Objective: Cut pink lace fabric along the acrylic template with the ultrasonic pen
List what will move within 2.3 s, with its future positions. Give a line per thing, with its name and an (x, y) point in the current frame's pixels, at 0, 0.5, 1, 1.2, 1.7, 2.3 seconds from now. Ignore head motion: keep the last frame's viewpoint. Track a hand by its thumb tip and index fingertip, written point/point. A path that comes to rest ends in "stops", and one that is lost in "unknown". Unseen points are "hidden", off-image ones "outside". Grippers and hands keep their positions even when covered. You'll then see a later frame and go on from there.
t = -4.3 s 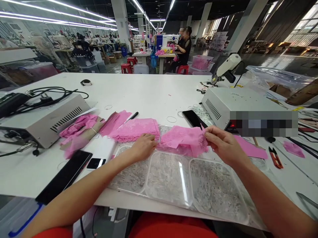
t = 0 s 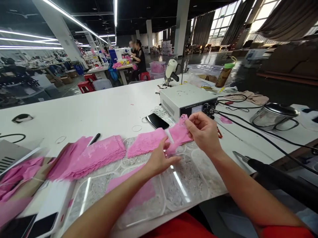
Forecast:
pink lace fabric piece: (179, 134) (189, 158) (190, 155) (193, 144) (197, 170) (193, 163)
left hand: (181, 160)/(170, 138) (172, 163)/(174, 153) (175, 155)/(175, 160) (172, 153)/(173, 157) (195, 176)/(202, 178) (203, 184)/(212, 179)
right hand: (182, 121)/(187, 126) (207, 141)/(211, 139) (209, 142)/(210, 140) (213, 138)/(212, 136) (220, 166)/(217, 167) (221, 165)/(218, 166)

